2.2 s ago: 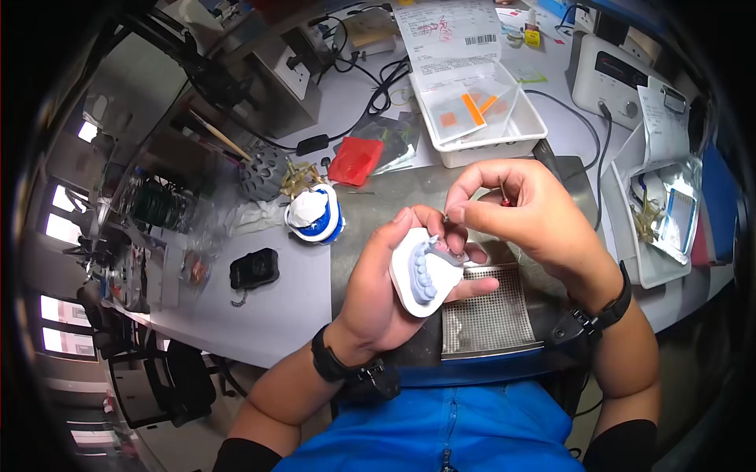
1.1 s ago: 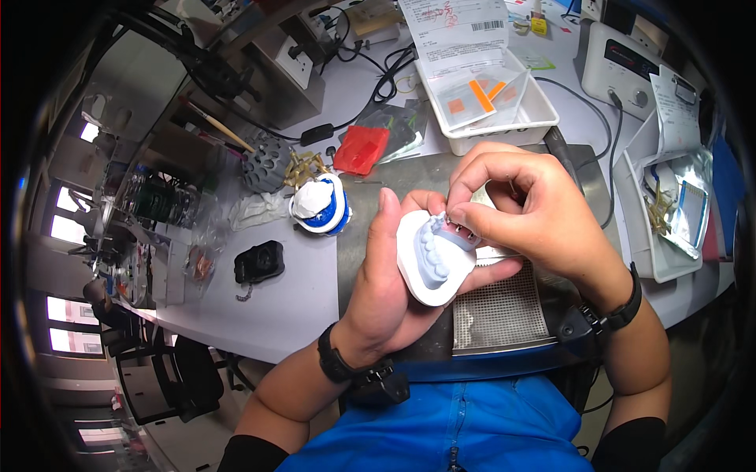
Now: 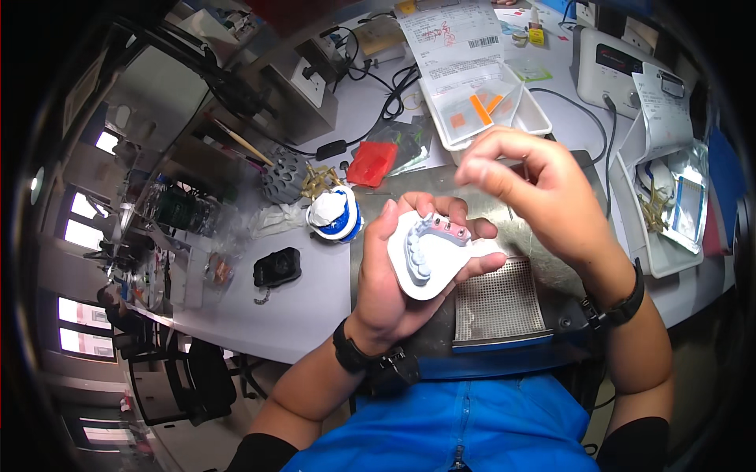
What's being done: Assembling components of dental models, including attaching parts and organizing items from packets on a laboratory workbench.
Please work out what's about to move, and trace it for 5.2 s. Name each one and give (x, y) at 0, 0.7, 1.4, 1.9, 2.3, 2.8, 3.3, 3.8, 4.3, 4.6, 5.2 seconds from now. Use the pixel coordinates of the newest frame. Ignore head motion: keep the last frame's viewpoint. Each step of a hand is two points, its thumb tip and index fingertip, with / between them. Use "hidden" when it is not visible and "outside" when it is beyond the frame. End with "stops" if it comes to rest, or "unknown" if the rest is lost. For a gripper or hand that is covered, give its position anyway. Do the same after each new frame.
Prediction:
blue dental model on white base: (431, 253) (475, 213) (483, 206) (475, 201) (465, 211) (314, 193) (157, 317) (316, 256) (398, 245) (414, 239) (402, 218)
left hand: (381, 196)/(432, 219) (444, 205)/(434, 171) (447, 224)/(452, 208) (440, 202)/(440, 187) (474, 283)/(439, 162) (250, 258)/(328, 117) (165, 358)/(181, 285) (300, 384)/(316, 182) (443, 370)/(375, 174) (446, 337)/(390, 178) (371, 281)/(407, 164)
right hand: (465, 170)/(470, 181) (478, 205)/(474, 186) (498, 228)/(492, 178) (480, 214)/(481, 174) (483, 184)/(469, 190) (457, 178)/(441, 179) (400, 244)/(397, 232) (409, 248)/(420, 246) (490, 229)/(501, 221) (490, 225)/(500, 218) (490, 231)/(485, 223)

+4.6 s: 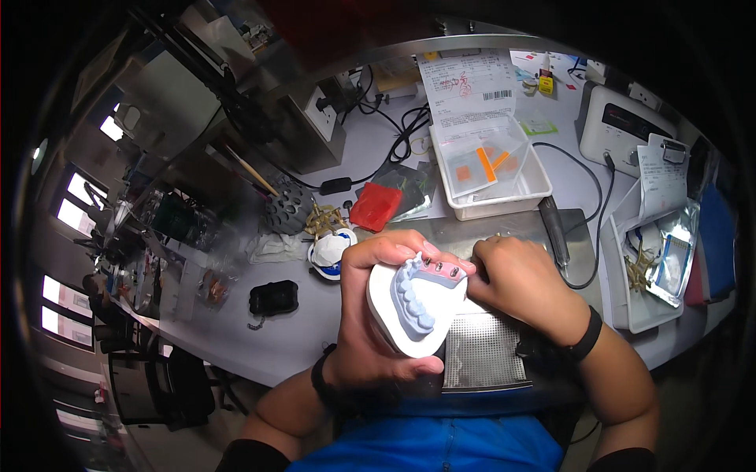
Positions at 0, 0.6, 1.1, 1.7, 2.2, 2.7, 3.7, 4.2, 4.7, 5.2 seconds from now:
blue dental model on white base: (416, 303) (406, 283) (423, 330) (427, 341) (433, 313) (404, 290) (415, 274) (431, 284) (436, 286) (442, 298)
left hand: (438, 388)/(399, 243) (378, 343)/(413, 226) (402, 395)/(428, 268) (433, 400)/(429, 309) (444, 371)/(432, 259) (387, 336)/(407, 227) (419, 312)/(417, 224) (445, 330)/(429, 231) (452, 333)/(432, 234) (453, 346)/(441, 245)
right hand: (480, 275)/(491, 269) (480, 281)/(476, 274) (481, 281)/(482, 271) (477, 270)/(478, 260) (482, 266)/(483, 260) (479, 275)/(485, 267) (491, 246)/(486, 240) (495, 248)/(484, 239) (490, 238)/(480, 233) (474, 267)/(471, 257)

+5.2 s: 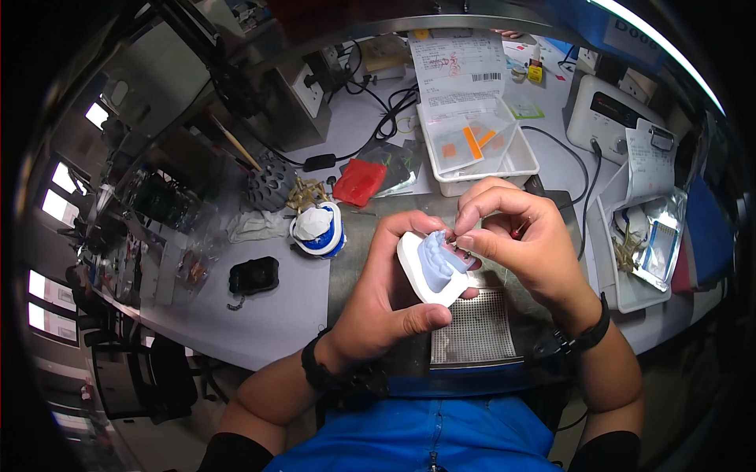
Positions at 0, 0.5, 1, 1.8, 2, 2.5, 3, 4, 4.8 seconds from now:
blue dental model on white base: (432, 268) (435, 273) (425, 266) (430, 274) (430, 275) (437, 290) (437, 298) (388, 278) (391, 275)
small red-handled screwdriver: hidden hidden (508, 209) (489, 233) (484, 240) (470, 258) (504, 259) (453, 278) (460, 270)
left hand: (446, 315)/(430, 216) (455, 322)/(434, 219) (420, 311)/(424, 210) (432, 325)/(425, 222) (431, 327)/(427, 222) (442, 343)/(435, 233) (432, 343)/(449, 250) (423, 283)/(421, 235) (425, 279)/(418, 233)
right hand: (464, 239)/(461, 229) (466, 249)/(462, 238) (487, 219)/(469, 201) (473, 254)/(478, 242) (474, 252)/(478, 243) (484, 254)/(485, 252) (497, 274)/(496, 243) (454, 287)/(474, 270) (450, 281)/(463, 256)

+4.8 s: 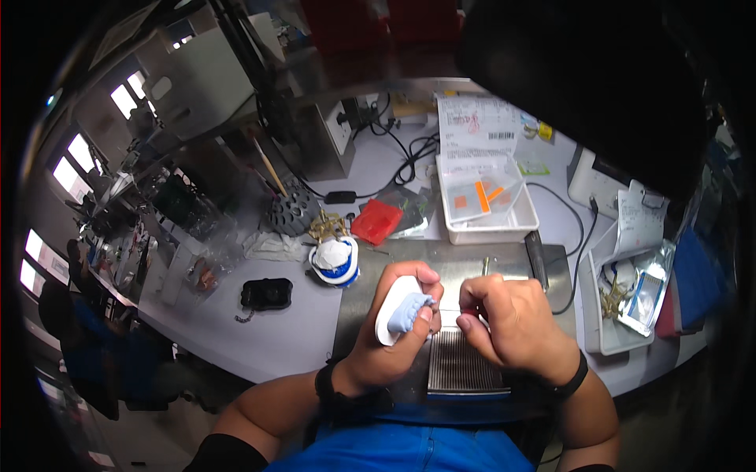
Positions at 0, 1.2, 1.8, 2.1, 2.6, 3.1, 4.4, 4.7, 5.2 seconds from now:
blue dental model on white base: (403, 310) (445, 304) (414, 322) (409, 317) (412, 322) (405, 312) (407, 316) (410, 317) (407, 309)
small red-handled screwdriver: (463, 312) hidden (478, 325) (475, 317) (476, 323) (471, 314) (469, 316) (457, 318) (468, 309)
left hand: (431, 317)/(431, 277) (462, 327)/(470, 284) (440, 330)/(441, 284) (440, 327)/(440, 281) (438, 330)/(442, 286) (435, 322)/(436, 276) stops
right hand: (453, 321)/(467, 300) (487, 312)/(498, 306) (453, 335)/(478, 318) (452, 318)/(479, 315) (453, 341)/(468, 314) (451, 322)/(476, 312) (450, 327)/(473, 316) (455, 326)/(475, 315) (448, 325)/(471, 319)

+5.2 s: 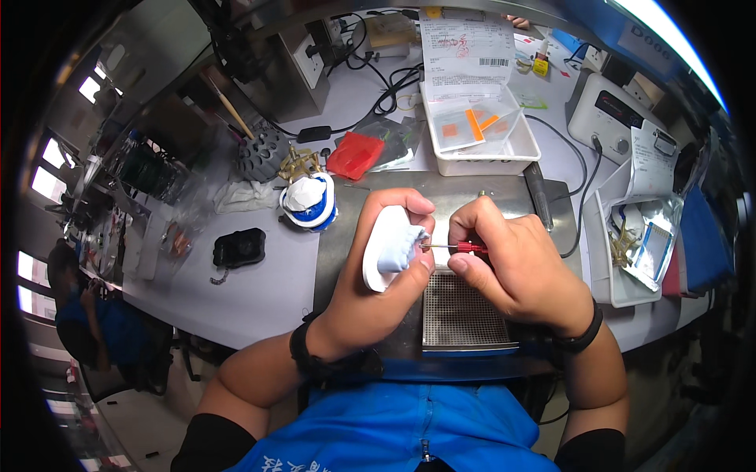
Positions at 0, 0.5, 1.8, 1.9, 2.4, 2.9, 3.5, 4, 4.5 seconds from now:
blue dental model on white base: (391, 248) (396, 246) (424, 237) (427, 238) (469, 207) (458, 197) (438, 183) (469, 142) (475, 150)
brass articulator with blue and white cast: (306, 194) (306, 194) (306, 194) (306, 194) (308, 198) (365, 173) (386, 180) (456, 189) (422, 198)
small red-handled screwdriver: (463, 247) (446, 248) hidden hidden hidden (467, 251) stops
left hand: (427, 265)/(427, 206) (433, 267)/(427, 206) (429, 233)/(436, 227) (433, 235)/(437, 227) (301, 233)/(317, 170) (380, 204)/(328, 138) (396, 201)/(367, 150) (467, 202)/(439, 169) (441, 264)/(376, 177)
right hand: (441, 265)/(468, 258) (448, 261)/(473, 247) (443, 248)/(436, 209) (443, 251)/(435, 213) (491, 185)/(479, 203) (483, 182)/(462, 180) (446, 187)/(467, 146) (471, 157)/(494, 125) (465, 161)/(491, 122)

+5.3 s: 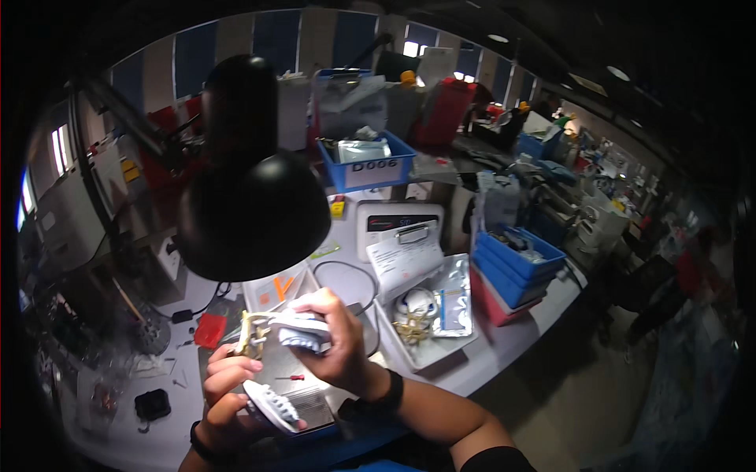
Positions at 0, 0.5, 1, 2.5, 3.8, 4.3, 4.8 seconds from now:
blue dental model on white base: (301, 330) (269, 310) (293, 269) (186, 390) (130, 430) (109, 408) (108, 390)
brass articulator with blue and white cast: (262, 372) (246, 326) (279, 268) (155, 404) (110, 431) (93, 408) (96, 393)
white tray with order form and packets: (281, 293) (281, 293) (281, 293) (213, 405) (152, 441) (122, 420) (116, 395)
left hand: (311, 422)/(249, 398) (272, 351)/(224, 308) (294, 285)/(269, 249) (204, 444)/(189, 434) (116, 425)/(95, 404) (108, 417)/(93, 403) (105, 419)/(92, 401)
right hand: (286, 338)/(300, 306) (299, 322)/(282, 284) (302, 295)/(310, 269) (280, 404)/(269, 366) outside (138, 453)/(130, 440) (136, 427)/(128, 417)

